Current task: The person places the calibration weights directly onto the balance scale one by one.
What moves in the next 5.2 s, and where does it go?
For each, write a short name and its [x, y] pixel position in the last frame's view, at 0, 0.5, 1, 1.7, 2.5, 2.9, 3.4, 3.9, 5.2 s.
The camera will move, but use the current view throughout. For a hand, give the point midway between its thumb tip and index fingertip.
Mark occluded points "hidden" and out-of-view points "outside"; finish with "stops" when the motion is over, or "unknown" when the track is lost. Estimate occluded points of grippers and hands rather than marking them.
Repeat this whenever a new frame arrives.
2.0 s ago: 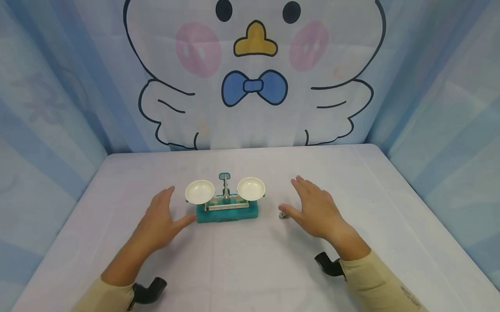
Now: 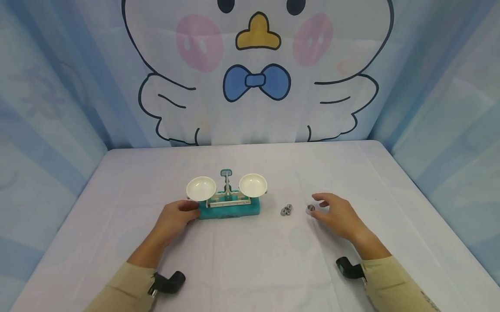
medium silver calibration weight: [289, 207] [289, 207] [289, 207] [289, 206] [289, 201] [286, 197] [279, 188] [275, 181] [257, 178]
right hand: [312, 203] [301, 202] [294, 202] [291, 203] [289, 199] [287, 196] [279, 187] [275, 181] [258, 176]

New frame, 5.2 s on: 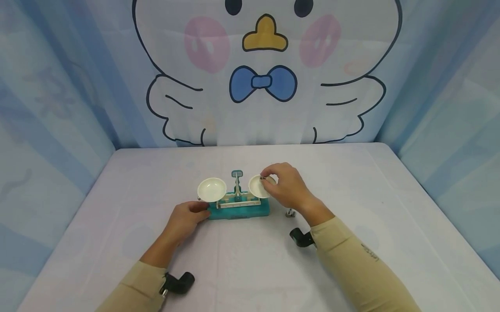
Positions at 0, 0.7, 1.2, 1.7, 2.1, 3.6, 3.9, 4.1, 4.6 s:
right hand: [263, 177] [261, 178] [261, 179] [264, 178] [276, 178] [294, 209] [294, 211] [293, 212] [296, 206]

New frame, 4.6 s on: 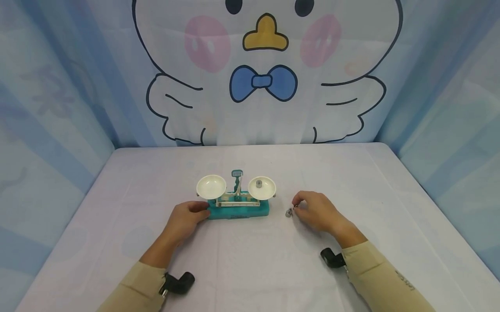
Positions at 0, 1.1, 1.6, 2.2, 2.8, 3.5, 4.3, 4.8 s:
small silver calibration weight: [294, 207] [278, 185] [268, 183] stops
right hand: [296, 206] [279, 185] [268, 183] [266, 181] [272, 181] [283, 190] [287, 211] [287, 212]

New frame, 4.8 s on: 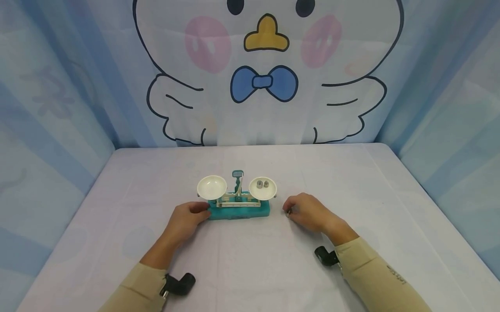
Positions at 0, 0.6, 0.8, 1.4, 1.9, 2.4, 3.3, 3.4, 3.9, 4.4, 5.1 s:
medium silver calibration weight: [288, 212] [288, 200] [288, 196] [282, 190] [271, 186] [262, 188] stops
right hand: [287, 212] [288, 198] [289, 194] [282, 188] [271, 188] [261, 188] [259, 190] [259, 190] [259, 190] [267, 183] [288, 196]

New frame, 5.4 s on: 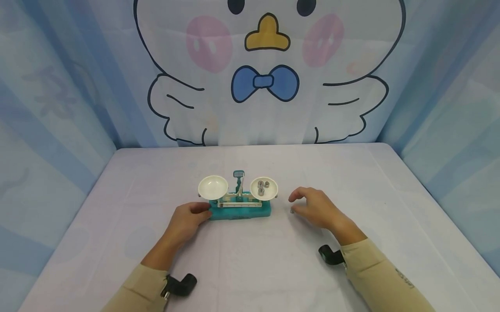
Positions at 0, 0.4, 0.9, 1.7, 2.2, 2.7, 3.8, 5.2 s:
tiny silver calibration weight: [292, 211] [291, 209] [291, 209] [289, 198] [283, 192] [273, 187] [267, 187] [269, 189]
right hand: [292, 203] [292, 209] [293, 210] [291, 198] [285, 191] [274, 186] [270, 186] [310, 199]

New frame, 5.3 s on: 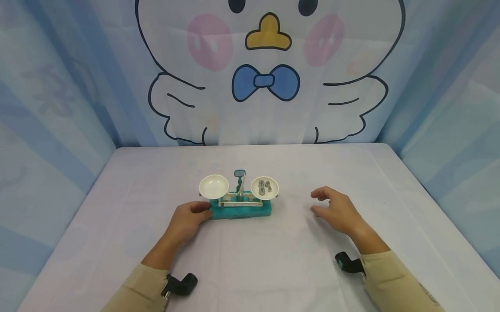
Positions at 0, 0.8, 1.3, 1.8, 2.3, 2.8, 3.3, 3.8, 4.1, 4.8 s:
large silver calibration weight: hidden [317, 211] [317, 209] [313, 200] [301, 193] [281, 182] [254, 170] [230, 168] [219, 174] [215, 181]
right hand: [312, 200] [318, 209] [318, 207] [313, 199] [301, 191] [281, 181] [254, 170] [231, 169] [219, 174] [214, 179]

